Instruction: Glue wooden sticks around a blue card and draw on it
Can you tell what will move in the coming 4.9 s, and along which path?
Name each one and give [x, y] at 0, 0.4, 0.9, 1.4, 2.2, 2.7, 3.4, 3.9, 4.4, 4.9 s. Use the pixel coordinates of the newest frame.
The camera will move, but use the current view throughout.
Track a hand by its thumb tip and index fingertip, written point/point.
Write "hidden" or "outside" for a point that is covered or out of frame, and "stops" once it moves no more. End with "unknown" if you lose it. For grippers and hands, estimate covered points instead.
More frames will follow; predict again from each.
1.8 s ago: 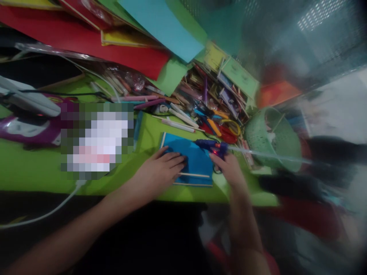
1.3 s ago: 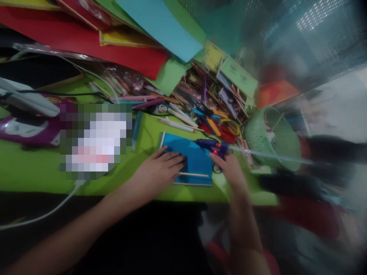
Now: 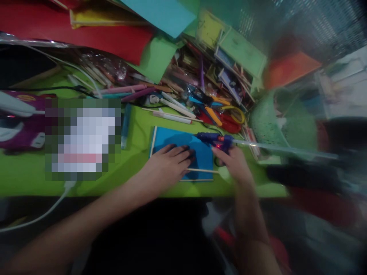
blue hot glue gun: [219, 141] [221, 142] [221, 141] [223, 142] [225, 143] [226, 144] [232, 144] [226, 145] [226, 145] [234, 148]
right hand: [211, 148]/[215, 155] [213, 149]/[216, 154] [213, 149]/[215, 154] [215, 150]/[218, 157] [217, 150]/[223, 161] [219, 151]/[225, 161] [224, 152]/[229, 161] [219, 151]/[223, 159] [219, 151]/[222, 159] [227, 153]/[230, 161]

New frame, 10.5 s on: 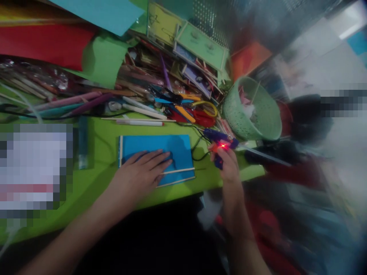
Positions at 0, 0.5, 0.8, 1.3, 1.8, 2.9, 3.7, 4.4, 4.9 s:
blue hot glue gun: [222, 141] [232, 145] [230, 146] [223, 145] stops
short wooden stick: [163, 173] [162, 172] [162, 172] [167, 167] [160, 154] [156, 138] [158, 136] stops
left hand: [163, 172]/[172, 163] [162, 173]/[172, 163] [163, 172]/[172, 162] [166, 167]/[173, 158] [157, 157]/[158, 147] [124, 159]/[129, 147] [125, 158]/[135, 142] [124, 158]/[130, 142] [125, 159]/[133, 140]
right hand: [217, 147]/[211, 148] [230, 146]/[221, 152] [225, 148]/[222, 157] [222, 153]/[218, 151] [180, 150]/[177, 153] [173, 137]/[167, 138] [175, 135]/[167, 135] [191, 143]/[184, 138] [185, 146]/[180, 136]

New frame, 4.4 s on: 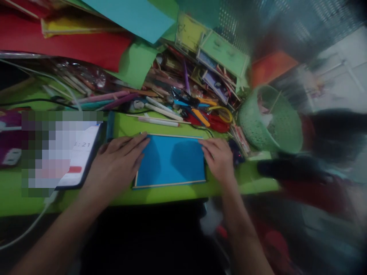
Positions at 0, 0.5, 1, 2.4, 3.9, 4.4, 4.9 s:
left hand: [141, 153]/[148, 138] [141, 154]/[151, 137] [140, 154]/[150, 138] [142, 149]/[145, 133] [145, 146]/[145, 133] [145, 144]/[146, 132] [144, 142]/[145, 130]
right hand: [204, 146]/[198, 141] [197, 148]/[193, 139] [197, 148]/[192, 139] [216, 150]/[211, 142] [220, 155]/[217, 148] [217, 146]/[212, 141] [217, 145]/[211, 142]

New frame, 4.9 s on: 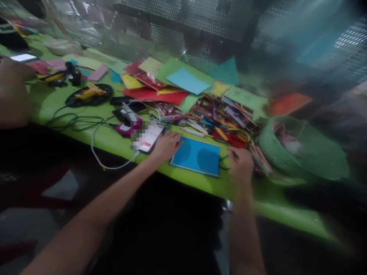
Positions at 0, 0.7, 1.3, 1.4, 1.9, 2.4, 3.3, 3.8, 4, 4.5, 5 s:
left hand: [181, 141]/[183, 135] [181, 141]/[183, 136] [181, 140]/[183, 136] [181, 140]/[183, 136] [181, 141]/[183, 137] [180, 143]/[182, 137] [177, 147]/[181, 143] stops
right hand: [230, 151]/[227, 149] [227, 152]/[223, 150] [227, 151]/[223, 150] [227, 151]/[223, 150] [226, 152]/[222, 151] [226, 152]/[223, 149] [189, 149]/[188, 140] [185, 146]/[182, 139] [185, 146]/[182, 139] [202, 143]/[200, 135] [220, 151]/[217, 146]

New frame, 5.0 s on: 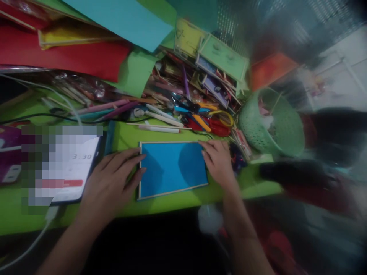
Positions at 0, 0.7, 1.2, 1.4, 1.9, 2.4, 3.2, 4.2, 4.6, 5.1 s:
blue card with stick border: [173, 168] [174, 167] [174, 167] [174, 168] [168, 175] [171, 175] [168, 175] [165, 176] [164, 180] [165, 183]
short wooden stick: [171, 142] [174, 142] [176, 142] [173, 142] [155, 154] [155, 153] [141, 179] [141, 181] [138, 182] [136, 198]
long wooden stick: [159, 127] [159, 127] [159, 127] [159, 127] [159, 127] [159, 127] [159, 127] [159, 127] [175, 128] [214, 126]
left hand: [142, 168]/[147, 156] [148, 166]/[152, 145] [152, 162]/[152, 144] [150, 165]/[150, 147] [135, 192]/[138, 173] [161, 173]/[168, 155] [148, 176]/[152, 157] [148, 168]/[154, 150] [151, 159]/[156, 139] [174, 152]/[172, 155]
right hand: [204, 151]/[198, 141] [202, 152]/[197, 140] [211, 150]/[206, 140] [216, 149]/[212, 141] [218, 150]/[214, 143] [208, 154]/[204, 151] [196, 146]/[191, 143] [189, 129]/[186, 128] [196, 131]/[191, 130] [178, 151]/[184, 145]

